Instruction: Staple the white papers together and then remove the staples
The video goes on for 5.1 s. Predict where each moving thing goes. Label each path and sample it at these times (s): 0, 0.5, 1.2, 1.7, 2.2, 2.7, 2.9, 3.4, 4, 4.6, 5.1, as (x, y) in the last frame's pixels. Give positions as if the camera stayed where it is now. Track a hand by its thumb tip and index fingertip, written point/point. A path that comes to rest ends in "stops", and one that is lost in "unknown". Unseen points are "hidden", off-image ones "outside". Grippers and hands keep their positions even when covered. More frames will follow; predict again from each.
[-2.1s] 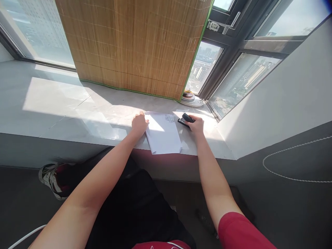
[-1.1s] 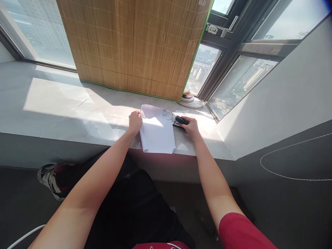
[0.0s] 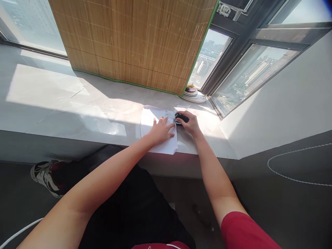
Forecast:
white paper sheets: (159, 131) (163, 136) (164, 134) (163, 134) (163, 134) (163, 134) (163, 135) (163, 135) (163, 135) (173, 132) (186, 132)
black stapler: (181, 118) (179, 119) (178, 119) (177, 119) (179, 117) (185, 117) (184, 114) (161, 121) (161, 122) (171, 120) (186, 123)
left hand: (174, 134)/(174, 126) (178, 137)/(175, 126) (178, 137)/(175, 125) (178, 137)/(175, 126) (178, 136)/(175, 125) (176, 133)/(172, 123) (158, 111)/(159, 109) (134, 102)/(136, 108) (131, 105)/(132, 109) (134, 107)/(133, 112) (134, 106)/(133, 111)
right hand: (177, 119)/(176, 114) (178, 118)/(173, 112) (177, 119)/(172, 114) (176, 120)/(171, 117) (179, 117)/(175, 112) (186, 118)/(186, 113) (181, 116)/(182, 111) (163, 118)/(167, 112) (189, 120)/(189, 126) (170, 124)/(170, 120) (207, 121)/(206, 126)

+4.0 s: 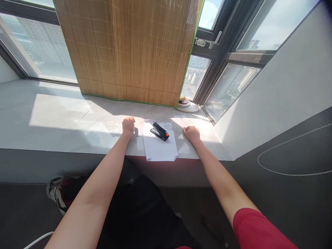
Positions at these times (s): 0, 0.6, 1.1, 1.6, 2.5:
white paper sheets: (160, 142) (171, 140) (184, 139) (184, 139) (175, 139)
black stapler: (160, 131) (168, 129) (183, 130) (183, 130) (175, 130)
right hand: (185, 128)/(185, 134) (168, 133)/(168, 129) (201, 127)/(201, 132) (197, 129)/(197, 134) (167, 121)/(167, 119)

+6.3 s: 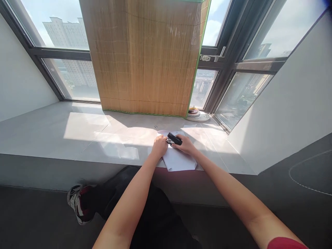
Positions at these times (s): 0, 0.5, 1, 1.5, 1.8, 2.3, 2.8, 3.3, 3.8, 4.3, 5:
black stapler: (184, 139) (197, 138) (197, 139) (198, 139) (197, 139) (197, 140) (193, 140) (190, 139) (189, 140) (188, 140) (196, 137)
left hand: (165, 142)/(167, 139) (162, 141)/(163, 140) (159, 141)/(160, 141) (158, 137)/(160, 138) (157, 136)/(159, 137) (162, 140)/(160, 137) (193, 157)/(191, 145) (193, 158)/(189, 146) (193, 158)/(189, 146) (193, 157)/(189, 146) (190, 156)/(186, 147)

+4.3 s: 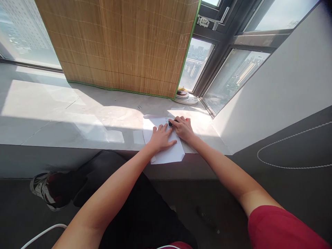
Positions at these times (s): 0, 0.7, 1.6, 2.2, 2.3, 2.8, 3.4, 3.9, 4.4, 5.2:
white paper sheets: (163, 140) (162, 140) (160, 134) stops
black stapler: (173, 123) (181, 121) (162, 127) (163, 128) (163, 128) (163, 127) (149, 125) (162, 126) stops
left hand: (176, 141)/(173, 129) (174, 139)/(170, 130) (159, 138)/(155, 125) (160, 138)/(156, 124) (160, 136)/(154, 120) (131, 113)/(143, 111) (124, 114)/(140, 107) (120, 112)/(137, 105) (126, 108)/(144, 107) (127, 111)/(135, 115)
right hand: (173, 124)/(168, 121) (181, 122)/(182, 116) (163, 130)/(161, 123) (173, 125)/(166, 121) (173, 125)/(166, 121) (165, 129)/(164, 124) (157, 131)/(151, 126) (162, 127)/(165, 123) (133, 123)/(134, 125) unknown

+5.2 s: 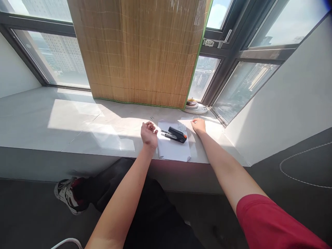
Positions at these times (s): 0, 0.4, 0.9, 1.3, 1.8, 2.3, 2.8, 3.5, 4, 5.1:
black stapler: (175, 136) (175, 136) (175, 136) (175, 136) (172, 133) (172, 133) (172, 133) (171, 133) (172, 133) (192, 127)
small strip of staples: (152, 118) hidden hidden hidden (154, 125) (158, 128) (158, 129) hidden hidden hidden
left hand: (144, 121)/(151, 125) (152, 114)/(152, 115) (148, 122)/(150, 123) (144, 125)/(148, 122) (155, 123)/(155, 124) (160, 124)/(158, 124) (160, 128)/(161, 127) (160, 133)/(162, 133) (158, 134)/(159, 130) (151, 129)/(153, 129)

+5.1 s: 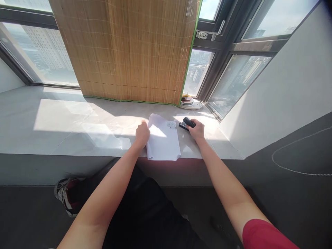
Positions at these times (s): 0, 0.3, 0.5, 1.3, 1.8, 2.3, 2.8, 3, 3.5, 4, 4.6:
white paper sheets: (163, 138) (160, 134) (160, 131) (165, 139) stops
black stapler: (187, 124) (184, 126) (183, 127) (181, 127) (179, 126) (177, 126) (176, 127) (179, 124) (184, 120) (162, 127) (163, 130)
left hand: (146, 127)/(148, 127) (142, 124)/(143, 124) (141, 123)/(142, 123) (171, 136)/(170, 128) (178, 146)/(176, 135) (178, 146)/(176, 135) (178, 146)/(176, 135) (178, 145)/(176, 135) (163, 124)/(164, 125) (136, 121)/(138, 126) (136, 122)/(138, 128)
right hand: (186, 125)/(187, 121) (183, 127)/(183, 123) (181, 129)/(180, 124) (179, 129)/(177, 122) (178, 126)/(174, 121) (177, 126)/(173, 123) (176, 127)/(170, 126) (181, 124)/(177, 119) (182, 124)/(184, 120) (162, 128)/(165, 125) (185, 124)/(185, 131)

